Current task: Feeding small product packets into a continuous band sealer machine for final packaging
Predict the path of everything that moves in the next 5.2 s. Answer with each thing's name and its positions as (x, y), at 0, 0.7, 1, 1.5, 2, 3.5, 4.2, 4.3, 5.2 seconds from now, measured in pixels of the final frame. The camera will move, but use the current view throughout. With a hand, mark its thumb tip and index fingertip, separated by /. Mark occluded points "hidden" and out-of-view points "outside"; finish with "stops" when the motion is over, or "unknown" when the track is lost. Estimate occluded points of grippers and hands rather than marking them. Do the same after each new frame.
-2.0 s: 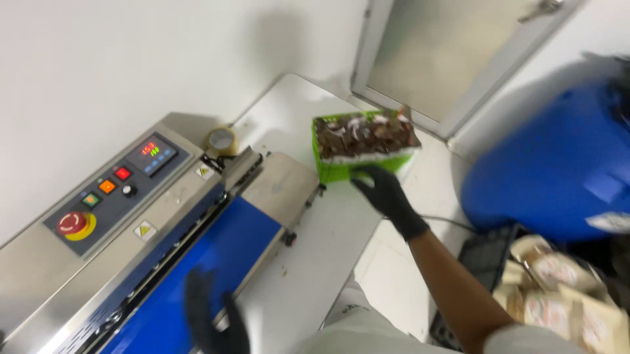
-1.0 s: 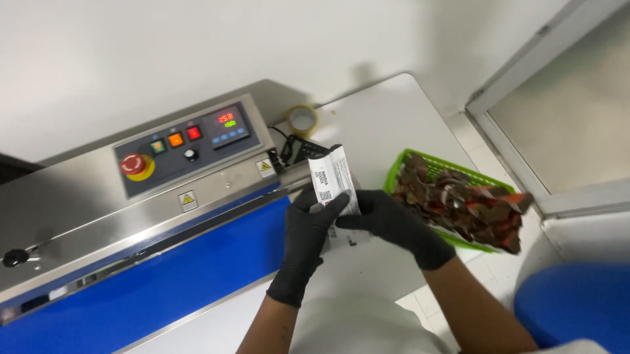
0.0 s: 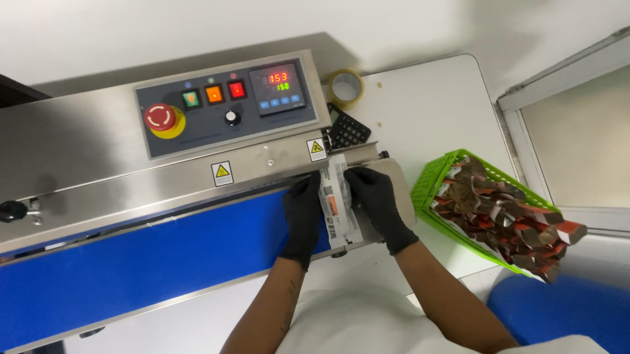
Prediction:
white and orange packet: (338, 202) (307, 229) (307, 229) (307, 229) (307, 229) (282, 321) (344, 207) (336, 205) (196, 258)
left hand: (323, 171)/(323, 178) (257, 201)/(253, 203) (247, 271)/(248, 265) (333, 282)/(329, 268) (281, 276)/(285, 260) (316, 268)/(293, 254) (324, 173)/(323, 180) (319, 175)/(317, 183) (349, 212)/(345, 194)
right hand: (344, 175)/(350, 173) (339, 181)/(343, 177) (471, 176)/(473, 166) (478, 191)/(474, 183) (490, 203)/(490, 193) (321, 250)/(315, 229) (340, 172)/(346, 173) (335, 171)/(341, 172) (496, 171)/(493, 164)

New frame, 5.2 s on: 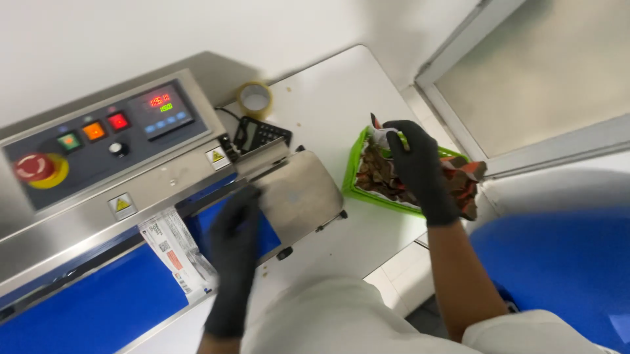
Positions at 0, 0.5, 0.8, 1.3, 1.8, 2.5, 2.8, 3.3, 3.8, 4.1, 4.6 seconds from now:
white and orange packet: (382, 138) (233, 206) (228, 191) (17, 294) (17, 294) (17, 294) (17, 294) hidden hidden hidden hidden
white and orange packet: hidden hidden hidden hidden (356, 162) (270, 201) (274, 198) (224, 226) stops
white and orange packet: hidden hidden hidden hidden hidden hidden hidden hidden (360, 167) (277, 211) (209, 199)
left hand: (258, 205)/(252, 189) (281, 191)/(274, 191) (248, 176)/(249, 183) (175, 238)/(172, 233) (322, 203)/(293, 159) (266, 178)/(262, 183) (255, 176)/(257, 185) (178, 229)/(187, 238) (286, 214)/(277, 194) (330, 216)/(317, 193) (263, 188)/(259, 190)
right hand: (387, 133)/(383, 128) (279, 187)/(284, 180) (263, 173)/(271, 173) (307, 174)/(311, 147) (362, 152)/(359, 148) (274, 200)/(279, 189) (270, 172)/(276, 169) (296, 167)/(294, 158) (370, 161)/(375, 161) (331, 196)/(325, 167) (270, 210)/(272, 193)

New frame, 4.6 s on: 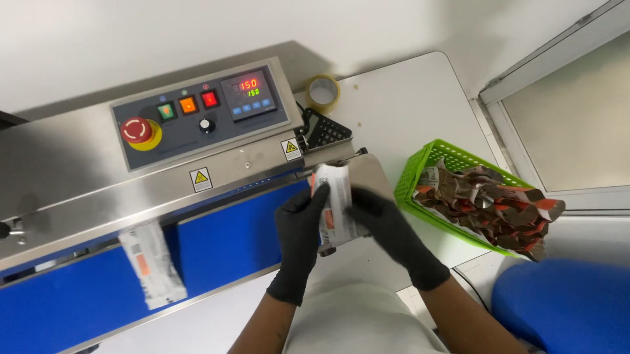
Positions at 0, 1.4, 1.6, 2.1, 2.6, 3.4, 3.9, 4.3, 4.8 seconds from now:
white and orange packet: (334, 205) (269, 254) (269, 254) (269, 254) (269, 254) hidden hidden hidden hidden
white and orange packet: hidden (451, 168) (384, 194) (338, 206) (304, 212) (90, 287) stops
white and orange packet: hidden hidden hidden hidden hidden (501, 275) (343, 203) (301, 198) (78, 344)
left hand: (334, 187)/(328, 188) (329, 202)/(328, 188) (396, 207)/(383, 173) (332, 180)/(327, 183) (275, 190)/(272, 189) (409, 212)/(400, 181) (337, 180)/(332, 182) (290, 175)/(289, 180) (97, 281)/(87, 282)
right hand: (336, 210)/(338, 193) (453, 166)/(458, 163) (420, 191)/(417, 180) (343, 181)/(345, 180) (309, 179)/(314, 174) (430, 196)/(424, 186) (352, 180)/(353, 179) (318, 175)/(320, 173) (352, 194)/(353, 191)

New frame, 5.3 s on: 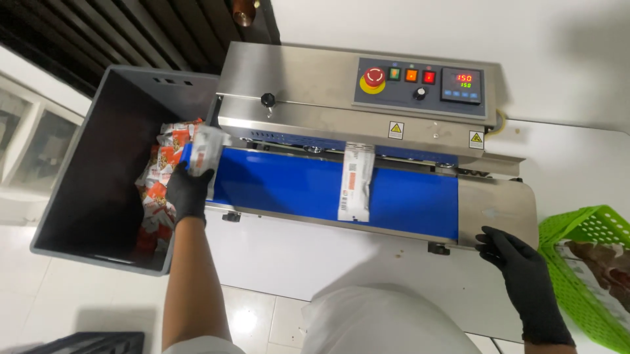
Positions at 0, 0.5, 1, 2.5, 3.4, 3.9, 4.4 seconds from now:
white and orange packet: (206, 157) (441, 209) (479, 203) (405, 182) (405, 182) hidden hidden
white and orange packet: hidden hidden hidden (550, 223) (462, 201) (410, 196) (410, 196)
left hand: (211, 170)/(189, 163) (444, 244)/(423, 217) (476, 186)/(467, 190) (545, 248)/(543, 230) (457, 174)/(450, 179) (373, 183)/(369, 178) (506, 221)/(502, 204)
right hand: (495, 236)/(484, 229) (458, 197)/(457, 187) (484, 184)/(483, 188) (586, 236)/(606, 210) (470, 180)/(471, 183) (538, 216)/(544, 205) (609, 246)/(618, 252)

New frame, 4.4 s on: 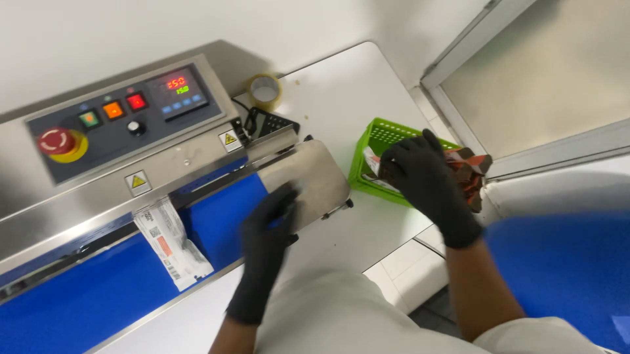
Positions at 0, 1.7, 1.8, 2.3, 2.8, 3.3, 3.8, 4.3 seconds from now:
white and orange packet: (375, 162) (228, 208) (228, 208) (228, 208) (228, 208) (228, 208) hidden hidden
white and orange packet: hidden hidden hidden (385, 159) (295, 187) (279, 189) (228, 221) (228, 221)
left hand: (295, 202)/(286, 186) (191, 218)/(195, 224) (178, 242)/(179, 237) (278, 204)/(271, 183) (294, 172)/(286, 170) (260, 170)/(263, 174) (182, 250)/(177, 240) (218, 226)/(211, 208)
right hand: (377, 166)/(385, 167) (291, 163)/(287, 156) (341, 151)/(341, 140) (385, 154)/(381, 152) (305, 178)/(304, 167) (277, 169)/(281, 167) (332, 164)/(332, 145) (407, 144)/(407, 147)

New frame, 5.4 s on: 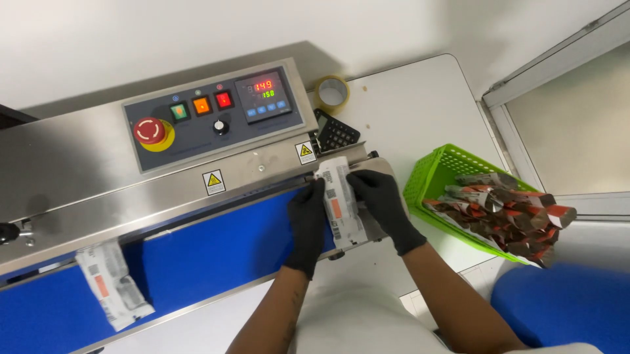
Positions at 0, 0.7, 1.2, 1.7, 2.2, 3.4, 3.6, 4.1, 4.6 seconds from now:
white and orange packet: (341, 203) (273, 224) (273, 224) (273, 224) (273, 224) hidden hidden hidden hidden
white and orange packet: hidden hidden (423, 221) (361, 223) (344, 208) (324, 209) (304, 218) (262, 231) (262, 231)
white and orange packet: hidden hidden hidden hidden hidden hidden hidden (471, 193) (391, 212)
left hand: (327, 179)/(324, 183) (244, 253)/(231, 244) (397, 229)/(384, 199) (358, 202)/(349, 196) (371, 230)/(352, 215) (306, 183)/(305, 187) (275, 202)/(271, 200) (246, 246)/(244, 236) (404, 229)/(393, 207)
right hand: (345, 179)/(347, 177) (473, 168)/(487, 152) (449, 198)/(438, 188) (367, 201)/(367, 195) (360, 190)/(359, 184) (319, 177)/(326, 175) (320, 182)/(325, 179) (479, 192)/(481, 196) (424, 242)/(439, 188)

